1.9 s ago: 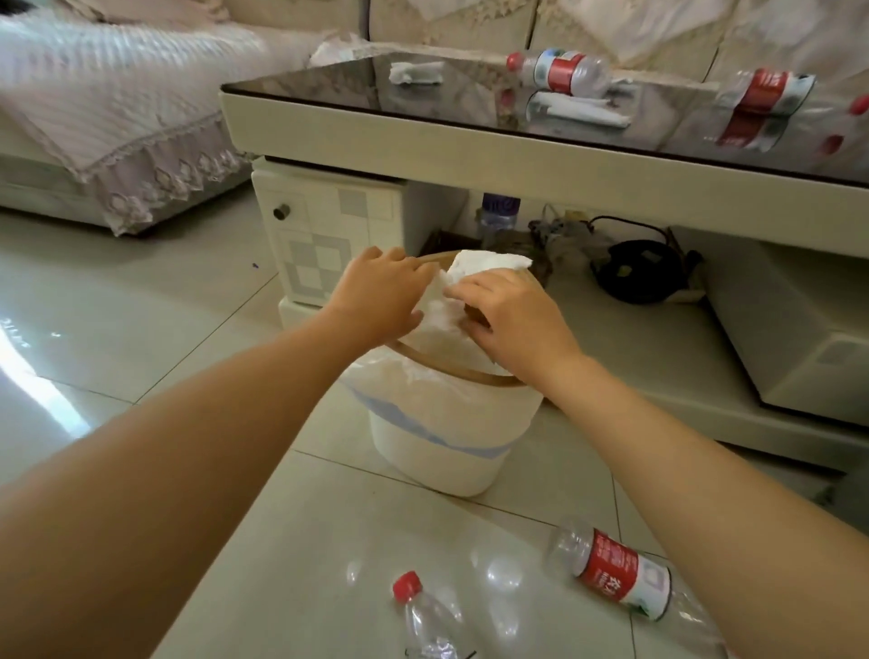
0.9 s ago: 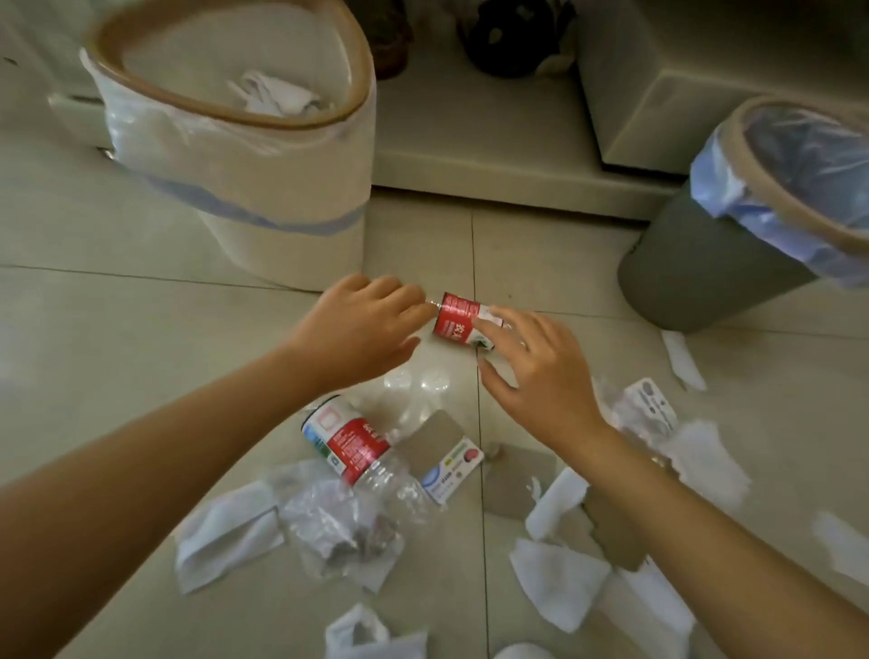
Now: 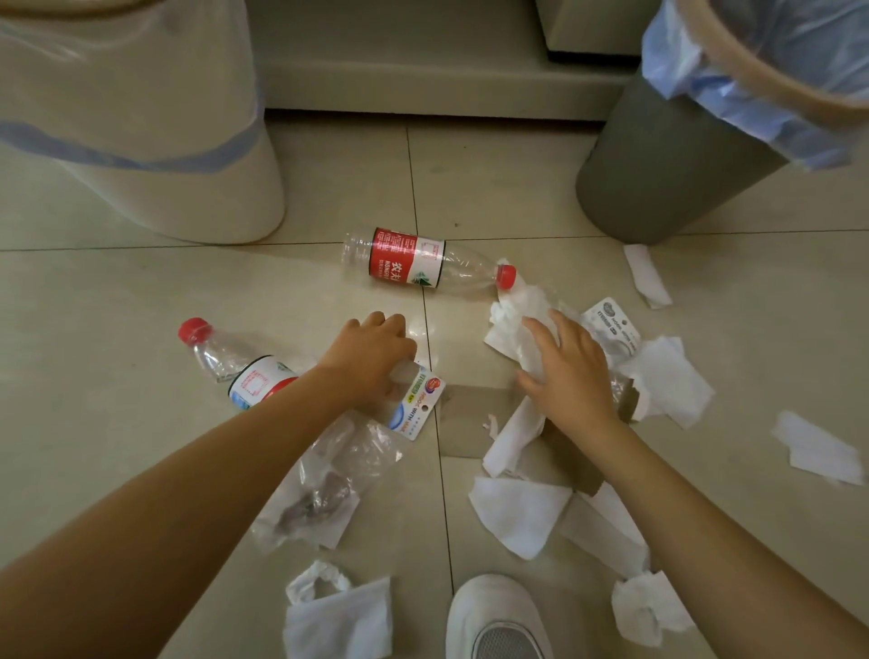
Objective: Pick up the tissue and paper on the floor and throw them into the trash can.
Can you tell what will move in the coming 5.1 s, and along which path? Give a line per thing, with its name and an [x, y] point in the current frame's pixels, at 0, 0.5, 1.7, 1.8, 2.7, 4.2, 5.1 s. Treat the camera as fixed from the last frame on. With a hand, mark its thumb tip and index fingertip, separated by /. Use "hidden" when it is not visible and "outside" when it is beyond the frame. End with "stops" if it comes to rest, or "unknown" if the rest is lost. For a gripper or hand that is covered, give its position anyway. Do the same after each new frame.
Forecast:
card with colorful printed strip: [410, 398] [394, 362] [325, 356] [304, 343] outside hidden hidden
large crumpled white tissue: [523, 323] [504, 325] [439, 323] [417, 308] outside hidden hidden
left hand: [404, 385]/[411, 350] [390, 344]/[386, 324] [300, 347]/[298, 326] [275, 334]/[272, 310] outside [508, 331]/[514, 282] [498, 462]/[508, 399]
right hand: [521, 368]/[530, 317] [504, 344]/[503, 303] [438, 320]/[432, 301] [427, 299]/[428, 264] outside [622, 362]/[619, 314] [593, 450]/[589, 408]

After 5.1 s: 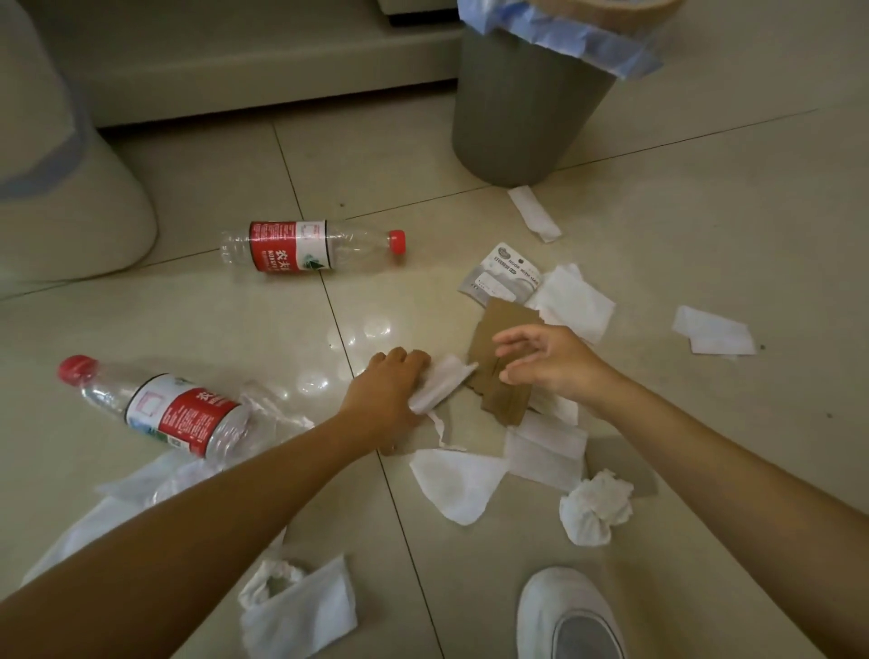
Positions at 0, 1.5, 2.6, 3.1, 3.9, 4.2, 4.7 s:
narrow rolled white tissue: [440, 383] [426, 407] outside outside hidden hidden hidden
triangular white tissue: [458, 482] [427, 428] outside outside hidden hidden hidden
torn brown cardboard: [502, 360] [502, 362] outside outside hidden hidden hidden
left hand: [427, 419]/[426, 358] [417, 437]/[399, 409] outside outside [294, 257]/[307, 201] [433, 315]/[453, 243] [501, 281]/[466, 247]
right hand: [503, 381]/[493, 344] [525, 373]/[540, 335] outside outside [424, 277]/[413, 258] [531, 320]/[522, 297] [567, 297]/[586, 262]

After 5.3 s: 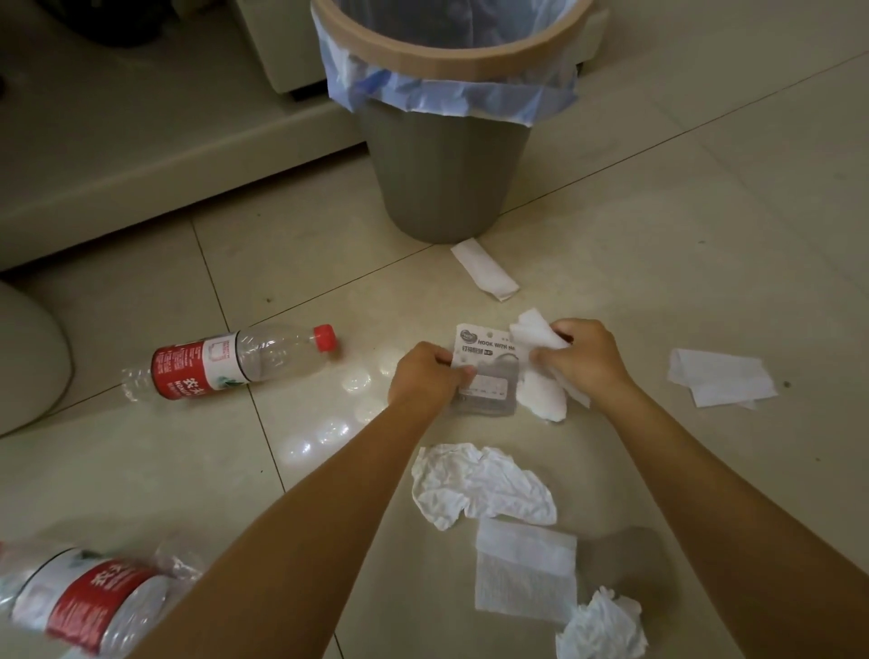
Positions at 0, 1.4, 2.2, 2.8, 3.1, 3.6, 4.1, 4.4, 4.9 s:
gray and white printed package card: [485, 370] [376, 361] [430, 377] [623, 360] [621, 358] [489, 373] [30, 363] outside outside
white tissue sheet: [543, 364] [438, 339] [498, 364] [703, 365] [706, 363] [587, 363] [118, 325] outside outside
small folded tissue strip: [485, 269] [456, 312] hidden hidden hidden hidden hidden hidden hidden
flat folded white tissue: [721, 378] [721, 378] [721, 378] [721, 378] [744, 378] [580, 359] [202, 309] outside outside
left hand: [470, 369]/[450, 358] [354, 356]/[337, 349] [413, 391]/[396, 362] [612, 393]/[595, 345] [613, 386]/[597, 341] [469, 409]/[464, 357] outside outside outside
right hand: [536, 353]/[539, 351] [412, 398]/[417, 331] [506, 392]/[490, 372] [670, 384]/[675, 366] [662, 372]/[692, 334] [586, 394]/[571, 369] [202, 352]/[161, 334] outside outside

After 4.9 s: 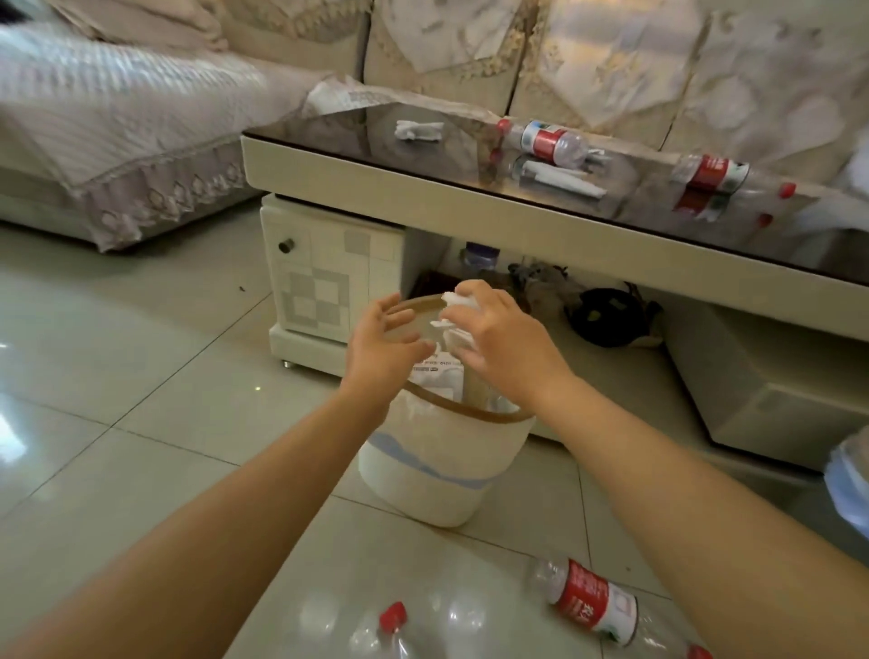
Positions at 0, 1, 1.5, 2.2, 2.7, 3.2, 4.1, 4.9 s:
wrinkled white tissue: outside outside outside outside outside outside hidden [433, 369]
square white tissue: outside outside outside outside outside outside hidden [436, 372]
crumpled tissue ball: outside outside outside outside outside outside [482, 331] [468, 389]
small gray paperboard piece: outside outside outside outside outside outside [467, 310] hidden
left hand: [433, 343]/[401, 293] outside outside outside outside outside [440, 351]/[461, 324] [474, 547]/[490, 481]
right hand: [454, 345]/[445, 309] outside outside outside outside outside [486, 326]/[476, 307] [483, 551]/[487, 487]

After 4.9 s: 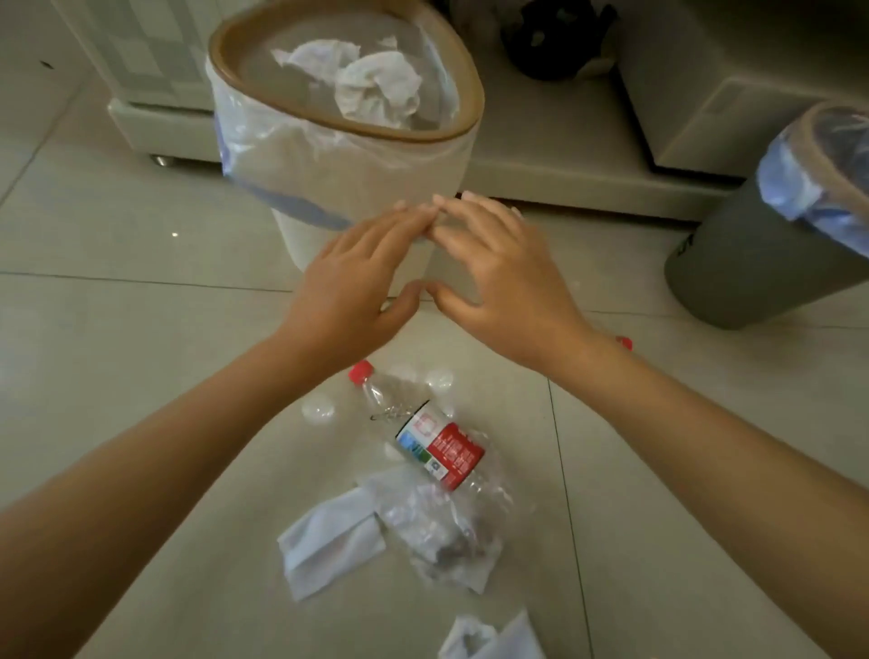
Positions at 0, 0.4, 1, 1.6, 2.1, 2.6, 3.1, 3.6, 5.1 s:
clear plastic bottle with red cap: [432, 439] [432, 439] [442, 414] [492, 347] stops
clear plastic wrapper with paper: [445, 530] [445, 530] [445, 530] [445, 530] [445, 471] [467, 494] [444, 602] [457, 639] [480, 132]
long folded white tissue: [331, 542] [331, 542] [331, 542] [331, 542] [371, 471] [394, 458] [357, 582] [399, 595] hidden
white tissue with twisted loop: [496, 640] [496, 640] [496, 640] [496, 640] [496, 640] [496, 640] [496, 640] outside [461, 136]
thin black hairpin: [386, 416] [386, 416] [386, 416] [386, 416] [405, 412] hidden hidden hidden hidden
left hand: [419, 281]/[426, 210] [421, 431]/[439, 375] [387, 539]/[397, 465] [356, 580]/[405, 443] [384, 475]/[415, 409] [379, 448]/[386, 433] [359, 565]/[359, 551] [400, 578]/[402, 564] [375, 126]/[401, 83]
right hand: [428, 279]/[425, 218] [478, 443]/[462, 384] [510, 491]/[469, 441] [463, 574]/[452, 464] [478, 505]/[444, 464] [522, 513]/[479, 484] [501, 592]/[446, 587] outside [495, 184]/[477, 126]

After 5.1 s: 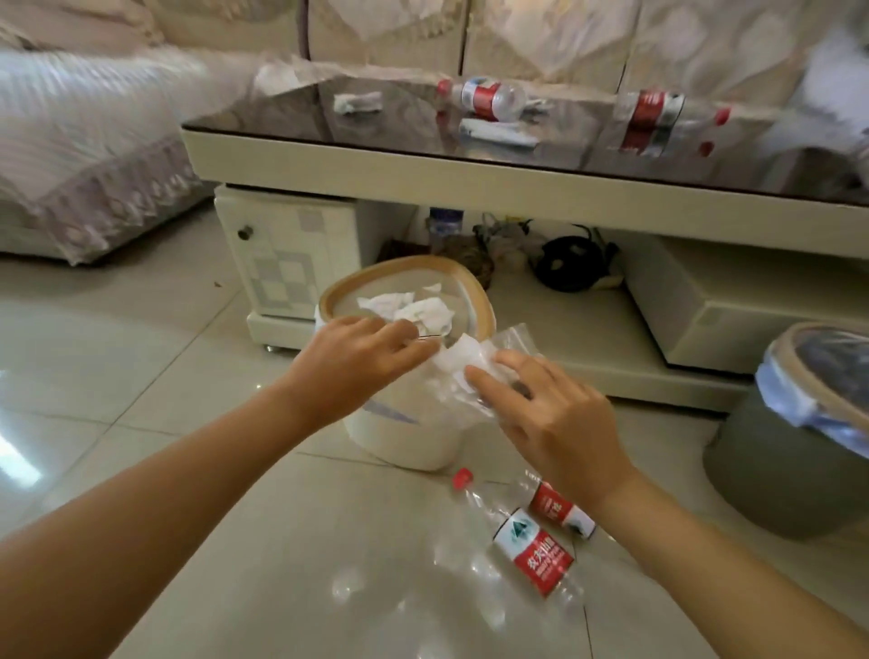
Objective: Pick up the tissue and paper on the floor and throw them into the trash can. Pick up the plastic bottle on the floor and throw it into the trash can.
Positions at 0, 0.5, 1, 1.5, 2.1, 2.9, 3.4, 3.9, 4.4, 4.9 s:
clear plastic bottle with red cap: [569, 512] [569, 512] [569, 512] [569, 512] [569, 512] [597, 528] [614, 561] [669, 505] [739, 408] outside
clear plastic bottle with red cap: [524, 541] [524, 541] [524, 541] [524, 541] [524, 541] [450, 556] [464, 547] [533, 484] [618, 391] [846, 307]
clear plastic wrapper with paper: [478, 370] [415, 315] [437, 310] [408, 326] stops
left hand: [408, 365]/[428, 339] [386, 326]/[406, 283] [428, 303]/[422, 263] [486, 426]/[483, 380] [546, 554]/[533, 494] [486, 518]/[458, 485] [502, 544]/[463, 487] [561, 502]/[533, 430] [678, 416]/[642, 329] outside
right hand: [491, 401]/[475, 367] [429, 307]/[410, 265] [412, 341]/[417, 315] [519, 444]/[512, 386] [606, 565]/[592, 504] [600, 543]/[582, 497] [592, 566]/[637, 520] [667, 543]/[680, 451] [744, 447]/[747, 354] outside

